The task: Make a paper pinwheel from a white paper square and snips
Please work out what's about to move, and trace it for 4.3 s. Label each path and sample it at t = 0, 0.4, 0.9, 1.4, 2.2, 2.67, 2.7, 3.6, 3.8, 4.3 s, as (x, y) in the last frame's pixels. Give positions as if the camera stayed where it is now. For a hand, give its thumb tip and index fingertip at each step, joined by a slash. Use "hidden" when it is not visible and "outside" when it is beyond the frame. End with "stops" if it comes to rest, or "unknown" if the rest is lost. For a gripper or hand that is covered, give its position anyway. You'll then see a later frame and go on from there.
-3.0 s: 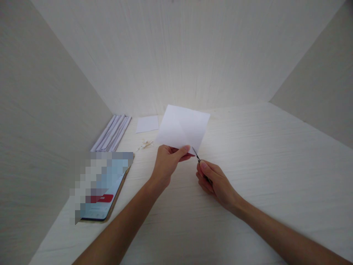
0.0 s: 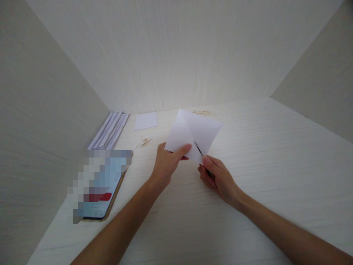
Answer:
white paper square with diagonal creases: (192, 135) (193, 136) (187, 130) (183, 125) (185, 124) (190, 127) (191, 127) (195, 134) (195, 135) (184, 127)
metal thread snips: (204, 159) (204, 159) (203, 159) (208, 155) (209, 155) (211, 155) (214, 155) (219, 152) (218, 150) (206, 154)
left hand: (193, 144)/(188, 144) (193, 144)/(188, 144) (178, 137)/(172, 142) (181, 139)/(181, 137) (184, 141)/(183, 142) (189, 143)/(186, 144) (190, 143)/(187, 144) (200, 153)/(199, 152) (196, 150)/(195, 154) (188, 142)/(187, 146)
right hand: (201, 155)/(206, 172) (202, 155)/(206, 172) (202, 156)/(206, 173) (207, 153)/(200, 164) (202, 155)/(207, 160) (201, 155)/(205, 161) (201, 155)/(205, 159) (205, 150)/(208, 155) (208, 148)/(210, 156) (207, 149)/(200, 157)

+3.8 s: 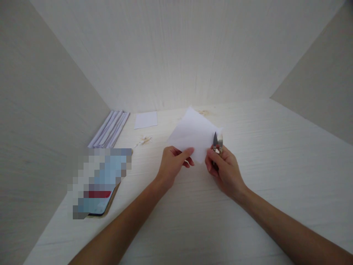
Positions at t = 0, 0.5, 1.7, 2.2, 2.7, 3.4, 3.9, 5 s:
white paper square with diagonal creases: (195, 135) (185, 126) (185, 126) (180, 122) (181, 123) (182, 124) (182, 124) (184, 127)
metal thread snips: (217, 149) (206, 153) (207, 154) (201, 162) stops
left hand: (195, 149)/(195, 154) (188, 141)/(187, 145) (188, 141)/(187, 144) (186, 137)/(183, 140) (186, 139)/(185, 143) (188, 139)/(187, 144) (187, 140)/(187, 145) (190, 142)/(189, 148)
right hand: (207, 147)/(209, 155) (207, 148)/(200, 156) (206, 147)/(199, 161) (199, 157)/(200, 175) (198, 158)/(200, 176) (198, 156)/(201, 173) stops

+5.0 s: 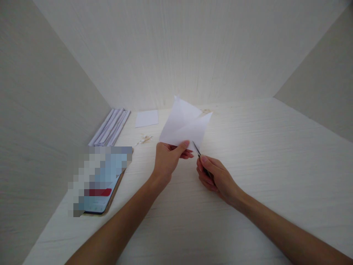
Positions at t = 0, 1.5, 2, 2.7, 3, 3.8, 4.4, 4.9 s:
white paper square with diagonal creases: (185, 125) (189, 129) (189, 129) (192, 129) (193, 129) (194, 130) (195, 130) (189, 129)
left hand: (191, 141)/(190, 147) (195, 145)/(194, 152) (195, 145)/(194, 150) (197, 147)/(195, 153) (197, 147)/(195, 154) (199, 149)/(197, 155) (199, 149)/(198, 156) (195, 145)/(194, 150)

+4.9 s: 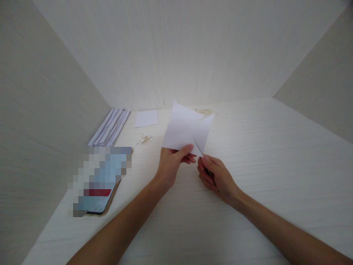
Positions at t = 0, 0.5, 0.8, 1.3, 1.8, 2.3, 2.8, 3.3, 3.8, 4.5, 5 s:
white paper square with diagonal creases: (188, 130) (172, 123) (174, 124) (181, 127) (177, 126) (181, 129) (183, 133) (193, 136) (181, 119) (184, 122) (185, 122)
metal thread snips: (204, 159) (199, 161) (199, 160) (199, 159) (201, 159) (200, 159) (201, 159) (218, 152) (201, 159) stops
left hand: (194, 146)/(193, 151) (184, 136)/(178, 138) (186, 138)/(182, 141) (191, 143)/(188, 147) (189, 140)/(185, 143) (193, 143)/(190, 146) (180, 135)/(178, 142) (194, 147)/(190, 154) (189, 137)/(188, 140) (194, 140)/(191, 141) (193, 140)/(191, 140)
right hand: (200, 153)/(203, 170) (198, 158)/(200, 176) (197, 158)/(201, 176) (198, 156)/(202, 173) (199, 155)/(202, 173) (199, 155)/(202, 172) (200, 155)/(202, 173) (218, 143)/(214, 157) (200, 155)/(200, 172) stops

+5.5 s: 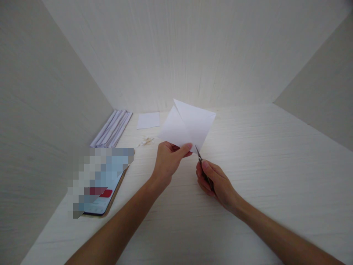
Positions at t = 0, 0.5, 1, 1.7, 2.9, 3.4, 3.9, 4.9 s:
white paper square with diagonal creases: (186, 126) (187, 127) (187, 127) (188, 128) (195, 135) (197, 139) (196, 139) (194, 140)
left hand: (194, 144)/(193, 143) (195, 144)/(193, 144) (195, 145)/(193, 145) (197, 146)/(194, 146) (201, 153)/(197, 149) (202, 158)/(198, 152) (203, 158)/(199, 154) (191, 145)/(188, 141)
right hand: (201, 160)/(200, 177) (201, 160)/(204, 178) stops

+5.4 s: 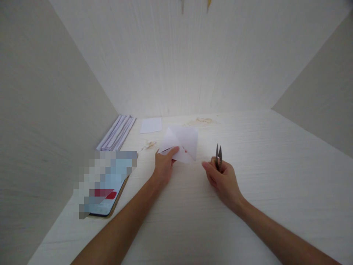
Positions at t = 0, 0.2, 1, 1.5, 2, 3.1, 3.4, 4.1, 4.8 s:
white paper square with diagonal creases: (180, 143) (185, 147) (184, 146) (187, 148) (188, 148) (187, 147) (188, 148) stops
left hand: (179, 146)/(177, 142) (184, 150)/(181, 146) (194, 156)/(192, 159) (197, 159)/(194, 159) (197, 160)/(195, 159) (196, 158)/(194, 160) (198, 159)/(195, 160) (197, 161)/(196, 155) (201, 163)/(197, 160)
right hand: (202, 162)/(214, 174) (202, 160)/(208, 165) (200, 164)/(201, 166) (194, 167)/(202, 168) (193, 169)/(206, 171) (195, 167)/(203, 169) (196, 165)/(207, 171) (196, 167)/(209, 172) (196, 170)/(211, 174)

